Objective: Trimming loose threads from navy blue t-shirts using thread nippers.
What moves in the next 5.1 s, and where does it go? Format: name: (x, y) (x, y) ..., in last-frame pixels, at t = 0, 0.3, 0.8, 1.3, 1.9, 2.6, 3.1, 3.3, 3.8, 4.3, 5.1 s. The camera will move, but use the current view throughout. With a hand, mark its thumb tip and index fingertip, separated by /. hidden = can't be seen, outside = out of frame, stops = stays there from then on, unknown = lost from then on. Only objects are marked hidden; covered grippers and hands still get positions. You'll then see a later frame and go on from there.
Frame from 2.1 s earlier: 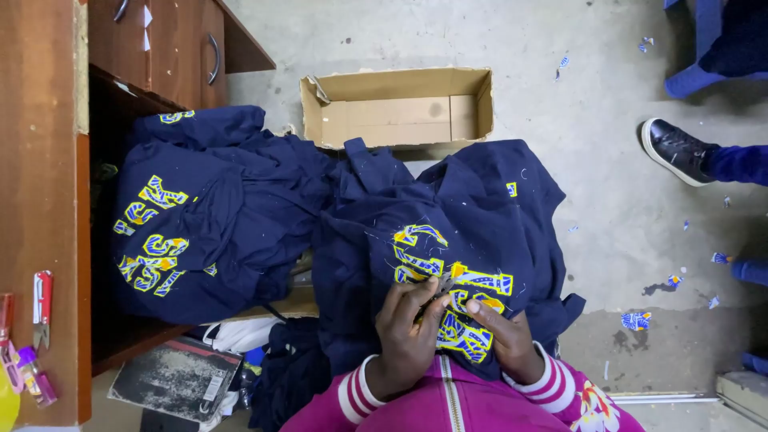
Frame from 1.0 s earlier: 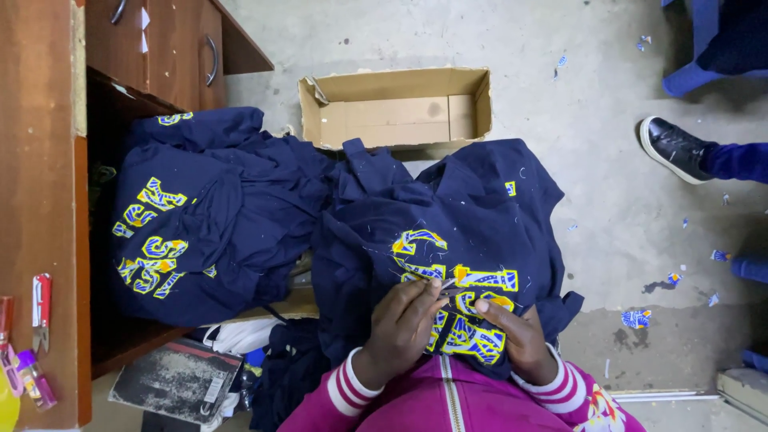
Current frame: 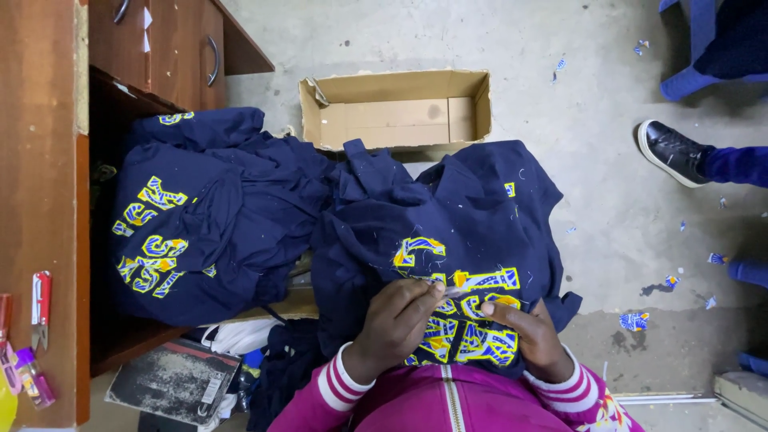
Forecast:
metal thread nippers: (449, 293) (433, 290) (442, 282) (443, 277) (444, 282) (449, 281) (448, 279) (449, 281) (448, 280) (445, 276) (432, 286)
left hand: (432, 301)/(440, 287) (432, 294)/(426, 276) (434, 292)/(436, 275) (434, 287)/(434, 269) (437, 291)/(437, 275) (435, 291)/(440, 276) (438, 290)/(437, 272) (436, 291)/(441, 277) (437, 291)/(439, 273) (432, 288)/(435, 271) (437, 295)/(424, 279)

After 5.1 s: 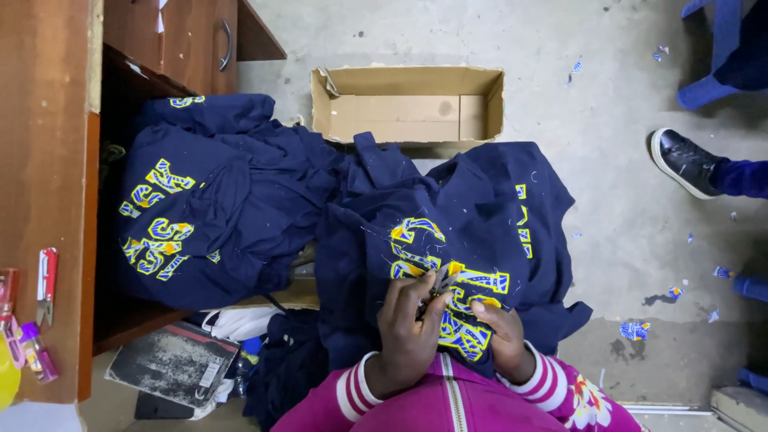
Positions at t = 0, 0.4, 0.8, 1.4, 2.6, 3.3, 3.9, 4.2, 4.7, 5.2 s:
navy t-shirt with yellow lettering: (425, 262) (424, 264) (425, 264) (424, 266) (425, 265) (430, 261) (431, 267) (430, 276) (452, 242) (436, 256)
metal thread nippers: (440, 283) (442, 281) (444, 281) (445, 281) (448, 281) (461, 285) (459, 360) hidden hidden hidden
left hand: (445, 293)/(433, 276) (445, 293)/(435, 277) (443, 292)/(436, 280) (445, 293)/(439, 280) (446, 290)/(443, 276) (449, 295)/(450, 277) (489, 383)/(504, 385) (404, 190)/(418, 171) (428, 256)/(443, 235) (476, 325)/(508, 319)
right hand: (475, 305)/(464, 283) (477, 309)/(461, 290) (477, 309)/(461, 290) (473, 316)/(457, 285) (475, 314)/(466, 280) (488, 293)/(483, 258) (496, 319)/(456, 303) (480, 352)/(454, 316) (510, 287)/(490, 263) (496, 294)/(476, 297)

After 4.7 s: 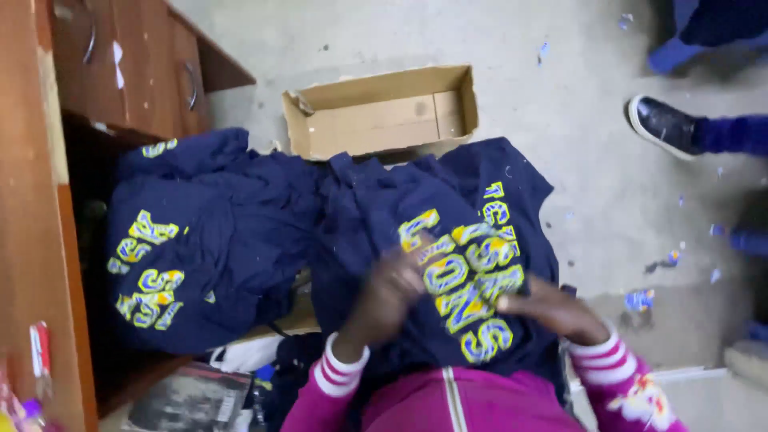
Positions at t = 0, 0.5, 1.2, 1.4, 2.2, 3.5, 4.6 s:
navy t-shirt with yellow lettering: (434, 264) (423, 275) (425, 280) (430, 277) (429, 288) (425, 289) (421, 295)
left hand: (407, 285)/(421, 262) (462, 349)/(492, 341) (435, 337)/(463, 324) (360, 277)/(351, 250) (411, 335)/(409, 316) (411, 334)/(412, 320) (403, 330)/(404, 315)
right hand: (494, 306)/(474, 281) (485, 309)/(467, 313) (480, 314)/(477, 315) (475, 309)/(459, 282) (490, 324)/(455, 295) (494, 324)/(459, 298) (488, 339)/(454, 300)

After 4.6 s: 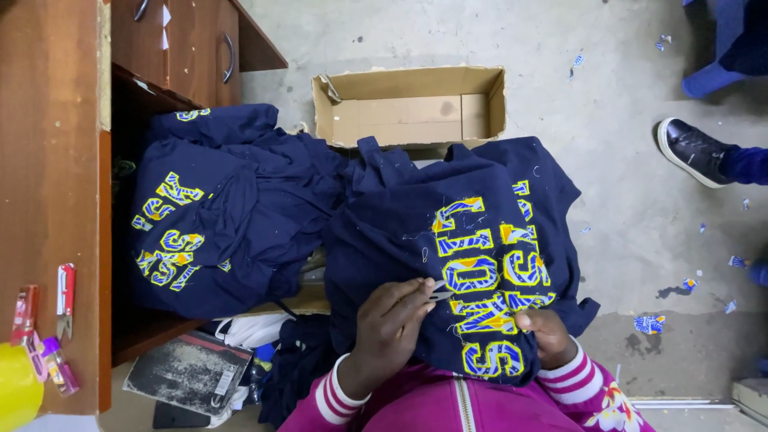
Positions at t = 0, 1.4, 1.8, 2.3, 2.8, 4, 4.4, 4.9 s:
metal thread nippers: (438, 290) (440, 300) (442, 302) (453, 306) (450, 298) (461, 297) (453, 309) (458, 314)
left hand: (429, 302)/(431, 286) (424, 309)/(434, 297) (427, 311)/(435, 298) (442, 313)/(447, 297) (435, 309)/(442, 295) (448, 305)/(456, 292) (442, 320)/(448, 303) (449, 322)/(458, 309)
right hand: (514, 316)/(478, 279) (505, 317)/(487, 276) (506, 320)/(491, 278) (502, 329)/(485, 284) (501, 321)/(483, 281) (496, 306)/(487, 272) (510, 296)/(485, 284) (512, 298)/(486, 286)

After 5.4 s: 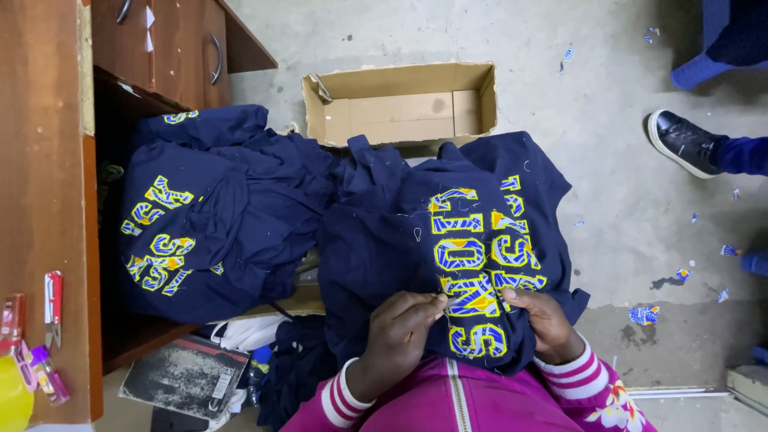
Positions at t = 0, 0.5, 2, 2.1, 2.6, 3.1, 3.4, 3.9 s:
right hand: (503, 289)/(480, 275) (505, 291)/(480, 283) (507, 294)/(483, 276) (507, 305)/(492, 285) (514, 322)/(508, 307) (505, 300)/(478, 284) (508, 302)/(487, 282) (494, 311)/(476, 273)

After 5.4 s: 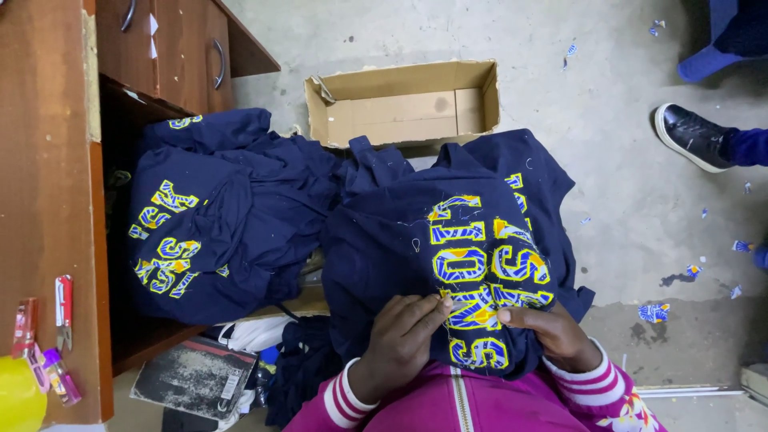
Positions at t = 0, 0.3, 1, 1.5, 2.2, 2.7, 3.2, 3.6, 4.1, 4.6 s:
navy t-shirt with yellow lettering: (442, 266) (441, 266) (440, 268) (438, 270) (441, 269) (442, 262) (439, 260) (441, 261) (441, 261) (446, 250)
metal thread nippers: (452, 305) (446, 303) (447, 298) (443, 297) (442, 297) (454, 305) (450, 306) (464, 313) (468, 316) hidden
left hand: (431, 316)/(448, 301) (436, 316)/(440, 299) (431, 309)/(439, 295) (431, 305)/(438, 294) (435, 306)/(438, 292) (446, 321)/(452, 298) (447, 319)/(450, 300) (458, 323)/(461, 305) (457, 321)/(462, 303) (403, 192)/(396, 161)
right hand: (496, 312)/(476, 275) (496, 309)/(479, 271) (500, 319)/(475, 280) (504, 323)/(478, 282) (508, 318)/(481, 279) (491, 305)/(482, 272) (492, 301)/(481, 267) (496, 300)/(484, 262) (496, 295)/(483, 260) (518, 321)/(515, 271)

